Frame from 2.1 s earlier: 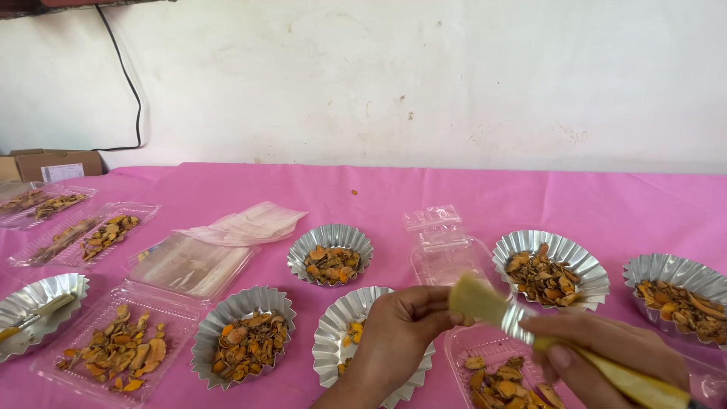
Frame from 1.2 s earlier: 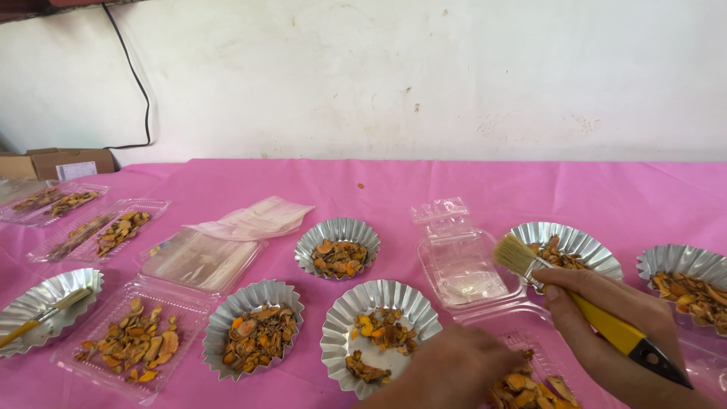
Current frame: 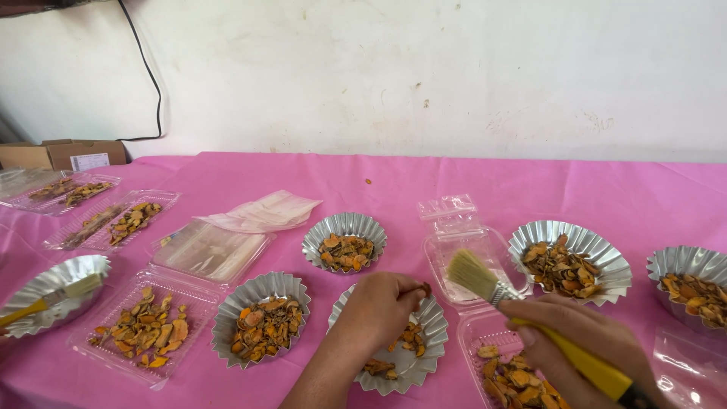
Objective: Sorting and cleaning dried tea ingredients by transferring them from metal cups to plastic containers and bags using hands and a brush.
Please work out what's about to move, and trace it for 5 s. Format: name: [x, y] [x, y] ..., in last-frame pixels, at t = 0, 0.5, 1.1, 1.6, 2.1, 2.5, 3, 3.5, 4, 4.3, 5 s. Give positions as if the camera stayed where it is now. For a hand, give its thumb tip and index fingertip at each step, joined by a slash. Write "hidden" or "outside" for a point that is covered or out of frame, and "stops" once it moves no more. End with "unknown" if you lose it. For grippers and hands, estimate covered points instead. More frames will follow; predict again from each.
yellow-handled paintbrush: [551, 335] [568, 325] [544, 330] [557, 328] [554, 341] [581, 302] [601, 294] [604, 294] [601, 299] [588, 302] [573, 326]
dark brown dried slice: [426, 290] [453, 290] [474, 304] [494, 318] [467, 297] [449, 282] hidden hidden hidden hidden hidden
bright orange dried slice: hidden hidden hidden hidden hidden hidden hidden hidden hidden [412, 308] [444, 301]
left hand: [421, 292]/[430, 299] [447, 290]/[457, 290] [485, 320]/[495, 311] [486, 318]/[491, 305] [453, 297]/[459, 289] [447, 287]/[452, 284] [479, 369]/[508, 352] [373, 324]/[385, 329] [377, 318]/[394, 323] [393, 302]/[411, 311] [432, 297]/[445, 301]
right hand: [525, 338]/[507, 311] [536, 321]/[513, 306] [492, 326]/[482, 327] [495, 330]/[485, 330] [532, 337]/[503, 332] [558, 293]/[522, 296] [566, 273]/[548, 265] [567, 272]/[546, 264] [562, 278]/[544, 271] [550, 294]/[529, 279] [530, 318]/[507, 305]

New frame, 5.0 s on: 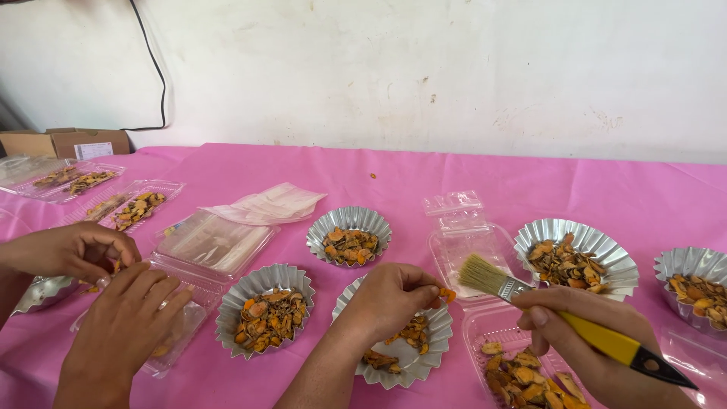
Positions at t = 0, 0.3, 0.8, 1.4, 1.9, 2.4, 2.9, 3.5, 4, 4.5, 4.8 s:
yellow-handled paintbrush: [575, 322] [583, 313] [574, 324] [616, 288] [605, 292] [601, 291] [549, 347] [574, 294] [535, 311] [530, 329] [551, 338]
bright orange dried slice: [446, 295] [452, 283] [458, 281] [489, 314] hidden hidden hidden hidden hidden hidden hidden
long yellow-brown dried slice: hidden hidden hidden hidden hidden hidden [427, 283] [460, 279] [492, 290] [469, 276] [457, 268]
left hand: [434, 291]/[447, 295] [441, 282]/[453, 284] [456, 283]/[462, 283] [480, 309]/[491, 314] [434, 325]/[457, 312] [371, 307]/[377, 311] [425, 290]/[435, 269] [450, 277]/[452, 251] [484, 295]/[490, 291] [464, 277]/[461, 270] [452, 271]/[458, 264]
right hand: [532, 313]/[510, 300] [546, 301]/[523, 286] [531, 312]/[508, 304] [578, 271]/[557, 259] [574, 269]/[551, 265] [561, 276]/[540, 263] [511, 350]/[489, 341] [540, 287]/[527, 266] [507, 386]/[509, 292] [521, 345]/[503, 340] [524, 339]/[502, 328]

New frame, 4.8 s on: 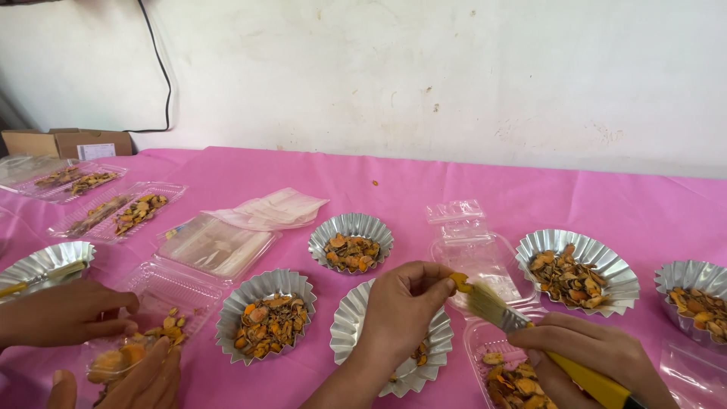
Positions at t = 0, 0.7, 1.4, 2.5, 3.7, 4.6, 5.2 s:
yellow-handled paintbrush: [554, 353] [589, 310] [585, 314] [579, 317] [558, 312] [517, 334] [539, 330]
thin brown dried slice: hidden hidden hidden hidden [453, 299] [490, 321] [482, 316]
left hand: [454, 284]/[461, 276] outside/[543, 376] [385, 359]/[398, 342] [389, 317]/[398, 323] [449, 303]/[457, 301] [488, 330]/[493, 318] [476, 317]/[478, 318]
right hand: [527, 354]/[505, 343] [562, 301]/[544, 288] [558, 304]/[542, 284] [551, 308]/[535, 289] [534, 316]/[513, 296] [512, 334]/[496, 321] [521, 339]/[512, 317]

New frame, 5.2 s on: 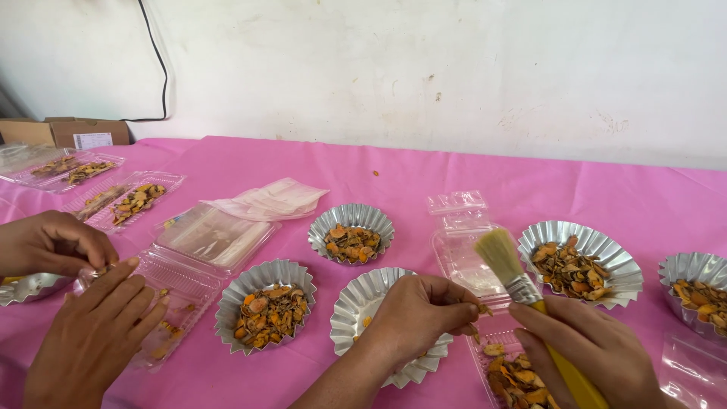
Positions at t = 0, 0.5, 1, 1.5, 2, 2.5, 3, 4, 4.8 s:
yellow-handled paintbrush: [543, 324] [512, 362] [551, 346] [607, 317] [607, 324] [590, 326] [586, 329] [567, 340] [547, 369]
thin brown dried slice: [484, 309] [457, 282] [462, 280] hidden hidden hidden hidden hidden hidden
curled orange-brown dried slice: hidden hidden hidden hidden hidden hidden hidden [416, 290] [446, 288]
left hand: [478, 309]/[480, 310] [447, 282]/[455, 285] [454, 281]/[461, 278] [464, 348]/[522, 323] [399, 344]/[406, 333] [396, 329]/[405, 331] [384, 319]/[398, 319] [407, 294]/[413, 302] [446, 287]/[451, 274]
right hand: [524, 332]/[515, 310] [497, 371]/[489, 367] [540, 376]/[525, 356] [578, 307]/[560, 289] [571, 313]/[553, 289] [560, 313]/[546, 296] [557, 316]/[541, 302] [535, 340]/[510, 316] [514, 370]/[490, 347]

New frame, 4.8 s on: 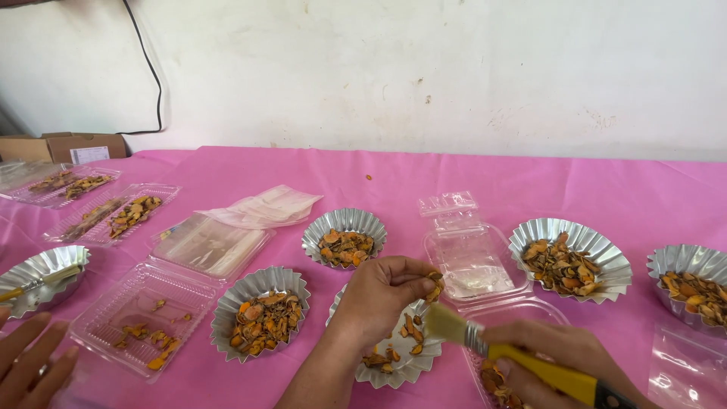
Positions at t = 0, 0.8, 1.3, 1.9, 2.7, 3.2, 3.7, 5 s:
yellow-handled paintbrush: [532, 361] [582, 326] [581, 327] [584, 325] [578, 318] [610, 288] [603, 286] [540, 346]
curled orange-brown dried slice: [434, 286] [442, 290] [447, 299] [450, 302] [447, 290] hidden hidden hidden
left hand: [434, 285]/[439, 273] [438, 285]/[442, 275] [444, 296]/[450, 284] [449, 298]/[453, 284] [447, 298]/[450, 285] [512, 386]/[522, 380] [397, 319]/[395, 331] [433, 286]/[441, 281]
right hand: [501, 364]/[477, 342] [551, 331]/[543, 296] [544, 324]/[526, 290] [546, 319]/[531, 284] [546, 323]/[516, 306] [578, 278]/[561, 257] [581, 275]/[562, 253] [504, 349]/[475, 331]

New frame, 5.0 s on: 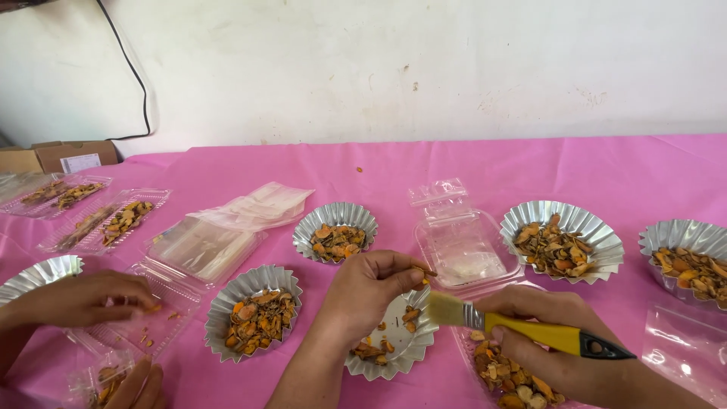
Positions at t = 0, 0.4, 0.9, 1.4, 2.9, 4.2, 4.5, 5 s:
yellow-handled paintbrush: [530, 328] [540, 319] [540, 309] [543, 296] [572, 286] [519, 332] [552, 290] [583, 272]
left hand: [423, 274]/[432, 268] [426, 282]/[434, 274] [430, 287]/[436, 276] [431, 288]/[438, 279] [374, 309]/[382, 301] [428, 277]/[432, 272] [432, 275]/[435, 270] [470, 333]/[491, 319]
right hand: [495, 334]/[466, 317] [505, 323]/[481, 299] [510, 315]/[490, 295] [514, 305]/[492, 286] [530, 283]/[511, 255] [484, 344]/[459, 324] [520, 298]/[505, 260] [549, 264]/[535, 238]

